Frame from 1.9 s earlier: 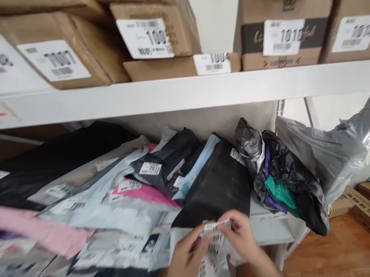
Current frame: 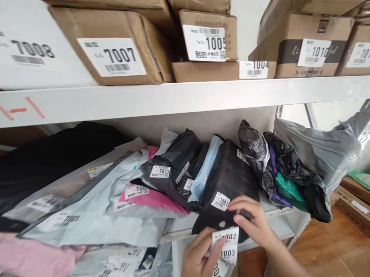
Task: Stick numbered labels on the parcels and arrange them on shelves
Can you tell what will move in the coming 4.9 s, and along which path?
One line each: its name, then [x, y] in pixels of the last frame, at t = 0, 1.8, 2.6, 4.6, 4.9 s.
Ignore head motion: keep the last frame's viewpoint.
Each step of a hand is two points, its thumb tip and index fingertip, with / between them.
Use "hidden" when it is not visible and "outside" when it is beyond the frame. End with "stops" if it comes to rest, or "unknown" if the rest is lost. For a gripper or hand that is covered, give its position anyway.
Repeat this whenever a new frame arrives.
strip of numbered labels: [224, 252] [260, 198] [247, 202] [262, 221] [250, 229]
flat black parcel: [228, 185] [226, 176] [240, 184] [230, 184] [230, 184]
label 1002: [226, 237] hidden hidden [271, 209] [256, 211]
left hand: [221, 235]/[223, 247] [241, 163]/[243, 166] [231, 167]/[230, 167] [260, 203]/[255, 201] [250, 204]/[243, 216]
right hand: [229, 220]/[223, 211] [266, 176]/[263, 172] [250, 192]/[254, 196] [269, 207]/[265, 195] [254, 202]/[250, 204]

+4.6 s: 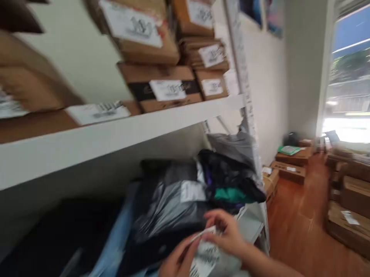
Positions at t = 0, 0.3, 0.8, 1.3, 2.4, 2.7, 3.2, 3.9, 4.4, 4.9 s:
strip of numbered labels: [205, 255] outside outside outside [223, 229] [219, 225] [213, 227] [216, 239] [215, 241] [224, 234]
label 1002: [207, 235] [188, 255] [155, 224] [161, 215] [158, 213] stops
label 1007: hidden hidden hidden hidden hidden hidden [217, 237] [217, 240] [218, 242] [228, 219]
left hand: [202, 234]/[200, 234] [184, 249]/[183, 270] [167, 275]/outside [178, 271]/outside unknown
right hand: [198, 238]/[199, 224] [187, 244]/[185, 248] [156, 221]/[153, 223] [153, 227]/[149, 222] [224, 198]/[223, 199] [219, 198]/[219, 199] [204, 201]/[204, 203] [202, 207]/[203, 211] [207, 213]/[206, 219] [228, 191]/[230, 196]

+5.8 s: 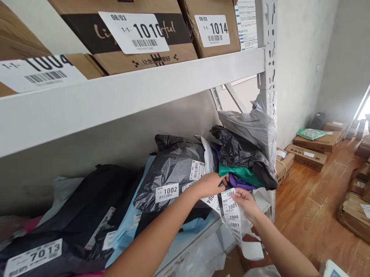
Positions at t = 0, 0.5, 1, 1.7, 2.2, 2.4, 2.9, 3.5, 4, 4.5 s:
strip of numbered labels: [232, 217] [233, 214] [231, 221] [237, 213] [232, 213] [233, 213] [232, 213] [243, 209] [236, 208] [234, 211]
purple parcel: [240, 183] [240, 183] [237, 183] [232, 182] [242, 185] stops
label 1007: [235, 225] [233, 225] [231, 224] [237, 208] [231, 204] [232, 204] hidden hidden [231, 188] [229, 187]
right hand: [231, 196]/[230, 197] [229, 191]/[229, 194] [226, 197]/[230, 205] [233, 187]/[231, 191] [228, 185]/[227, 186] [228, 184]/[228, 188] [231, 189]/[236, 200] [240, 190]/[236, 189] [229, 178]/[227, 185] [230, 182]/[233, 190]

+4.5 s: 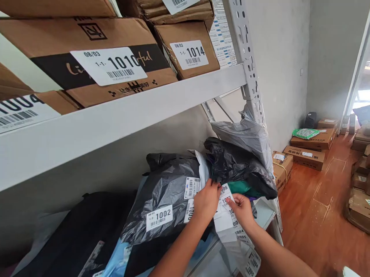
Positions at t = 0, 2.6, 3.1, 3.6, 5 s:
strip of numbered labels: [234, 227] [269, 201] [268, 207] [272, 216] [228, 231]
crinkled black parcel: [240, 164] [216, 179] [233, 167] stops
label 1007: [227, 201] [262, 190] [267, 174] [264, 185] [216, 199]
right hand: [226, 196]/[232, 204] [264, 192]/[269, 196] [270, 176]/[277, 185] [268, 184]/[274, 194] [219, 191]/[219, 193]

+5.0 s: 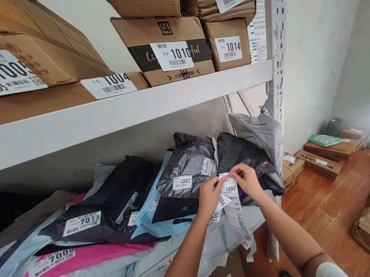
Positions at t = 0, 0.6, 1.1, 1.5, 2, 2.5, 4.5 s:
strip of numbered labels: [232, 206] [234, 208] [231, 217] [232, 214] [246, 203] [240, 231] outside
crinkled black parcel: [249, 160] [249, 160] [249, 160] [249, 160] [239, 157] [245, 156] hidden
label 1007: [227, 178] [224, 179] [229, 174] [228, 172] [229, 160] [229, 160] hidden
left hand: [225, 176]/[220, 189] [230, 184]/[215, 196] [229, 202]/[217, 211] [229, 202]/[217, 214] [242, 191]/[235, 204] [239, 230]/[244, 237] outside
right hand: [229, 173]/[229, 175] [228, 173]/[227, 175] [234, 170]/[231, 162] [237, 188]/[233, 177] [261, 175]/[260, 167] [247, 222]/[241, 206] outside

